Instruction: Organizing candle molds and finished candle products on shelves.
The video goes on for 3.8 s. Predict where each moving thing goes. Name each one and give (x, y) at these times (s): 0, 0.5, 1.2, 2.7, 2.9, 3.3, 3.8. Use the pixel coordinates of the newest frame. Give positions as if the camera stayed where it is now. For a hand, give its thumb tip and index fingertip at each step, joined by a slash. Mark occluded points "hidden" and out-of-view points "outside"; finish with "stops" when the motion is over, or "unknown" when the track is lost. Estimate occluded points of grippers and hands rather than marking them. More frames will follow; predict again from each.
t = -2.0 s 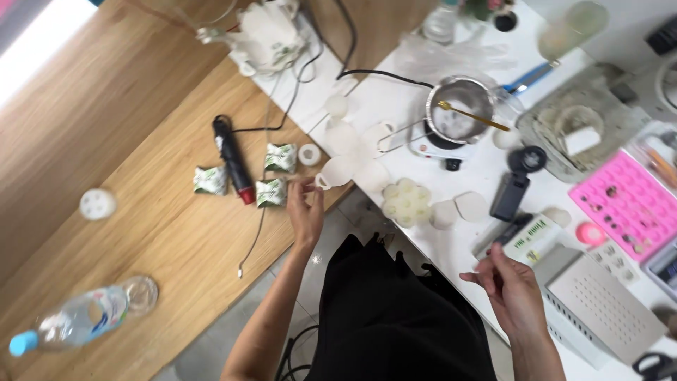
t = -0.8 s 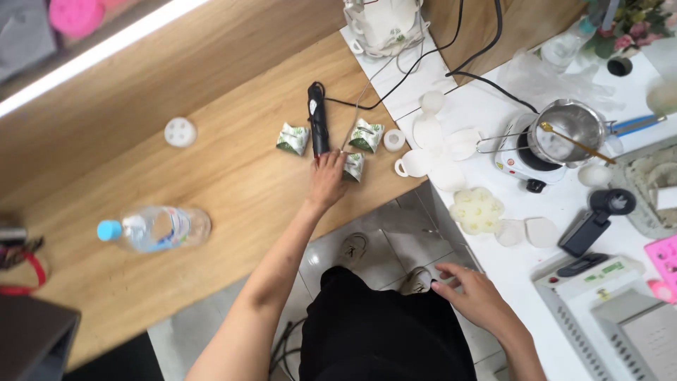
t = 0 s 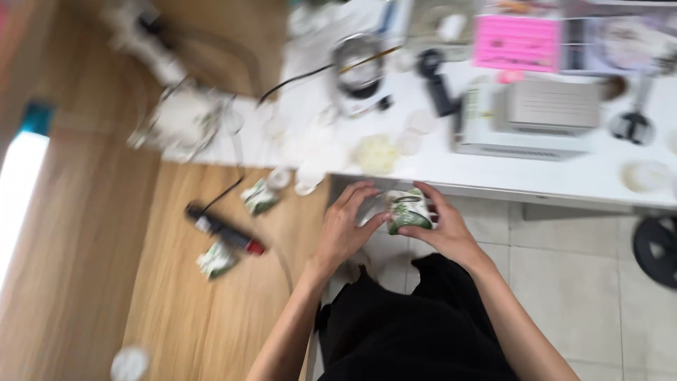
green and white leaf-print gift box: (408, 211) outside outside outside outside outside outside
left hand: (387, 215)/(375, 191) (622, 244)/(616, 230) outside outside outside outside outside
right hand: (399, 233)/(415, 182) outside outside outside outside outside outside

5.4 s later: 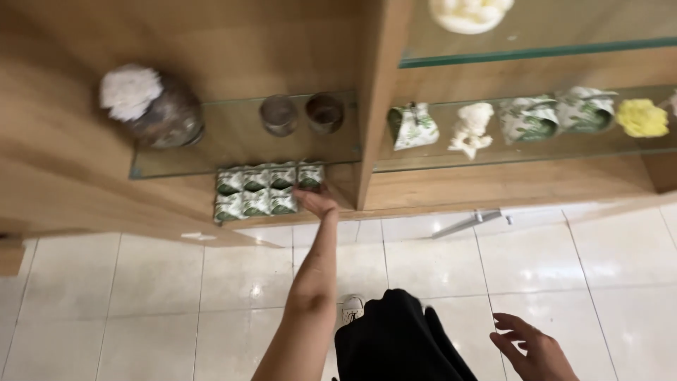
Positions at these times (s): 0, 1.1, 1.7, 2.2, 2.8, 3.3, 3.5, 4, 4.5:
right hand: (494, 333)/(499, 318) outside outside outside outside outside outside outside outside

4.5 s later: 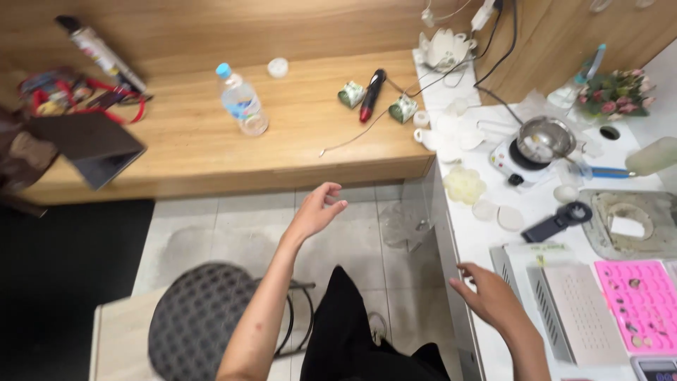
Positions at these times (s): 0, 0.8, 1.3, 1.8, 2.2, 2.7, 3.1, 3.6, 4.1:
green and white leaf-print gift box: (351, 94) (352, 119) (540, 250) outside hidden hidden hidden outside outside
left hand: (345, 203)/(339, 189) (354, 128)/(345, 111) (514, 263)/(546, 230) outside unknown
right hand: (450, 282)/(459, 269) (442, 279)/(454, 290) outside outside unknown

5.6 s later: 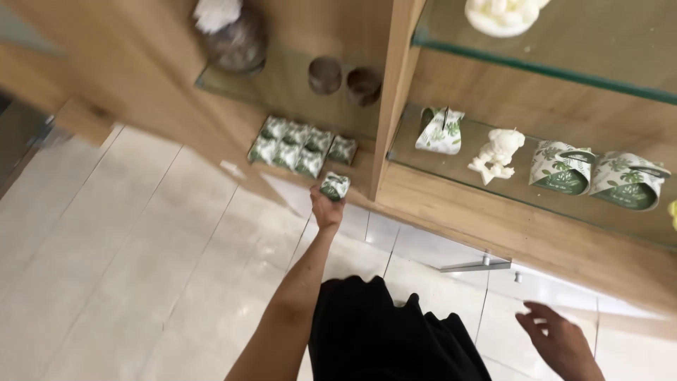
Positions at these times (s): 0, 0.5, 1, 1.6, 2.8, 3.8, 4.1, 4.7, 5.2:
green and white leaf-print gift box: (334, 186) (371, 189) (371, 189) hidden hidden hidden hidden hidden hidden
left hand: (346, 198)/(320, 186) (381, 215)/(359, 207) (418, 296)/(414, 296) outside outside outside outside unknown
right hand: (519, 316)/(526, 303) outside/(551, 375) outside outside outside unknown

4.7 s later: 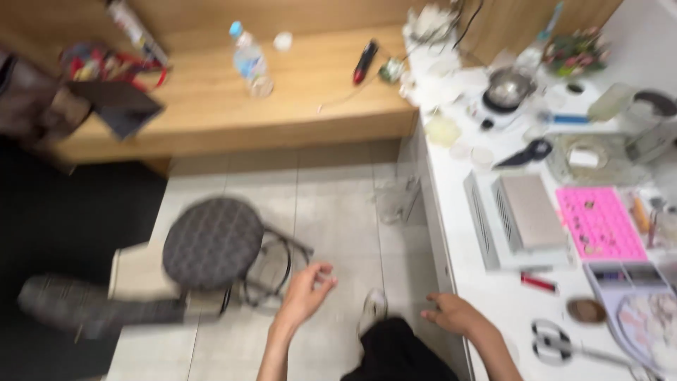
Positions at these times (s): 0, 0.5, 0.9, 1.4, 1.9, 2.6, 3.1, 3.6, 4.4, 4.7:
green and white leaf-print gift box: (392, 71) (392, 71) (401, 87) (398, 95) (490, 181) outside hidden outside outside outside
left hand: (333, 278)/(328, 266) (378, 141)/(378, 128) (400, 97)/(409, 78) (394, 96)/(404, 80) (476, 182)/(504, 157) outside unknown
right hand: (424, 315)/(430, 298) (426, 210)/(439, 207) (425, 194)/(437, 202) (423, 197)/(435, 209) (452, 263)/(485, 282) outside unknown

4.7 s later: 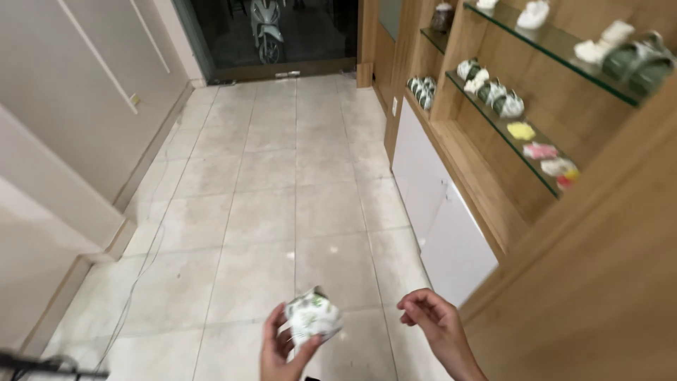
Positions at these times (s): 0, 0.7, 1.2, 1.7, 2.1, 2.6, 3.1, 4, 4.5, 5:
green and white leaf-print gift box: (311, 317) (320, 118) (349, 120) (391, 135) (405, 152) hidden hidden hidden hidden hidden
left hand: (319, 340)/(287, 304) (317, 123)/(308, 111) (348, 124)/(342, 118) (385, 137)/(380, 137) (395, 157)/(399, 159) (357, 177)/(358, 180) (373, 224)/(374, 229) outside outside unknown
right hand: (408, 304)/(402, 307) (370, 164)/(365, 168) (352, 131)/(355, 132) (339, 139)/(345, 146) (338, 150)/(343, 159) (338, 154)/(343, 166) (336, 166)/(328, 173) outside unknown

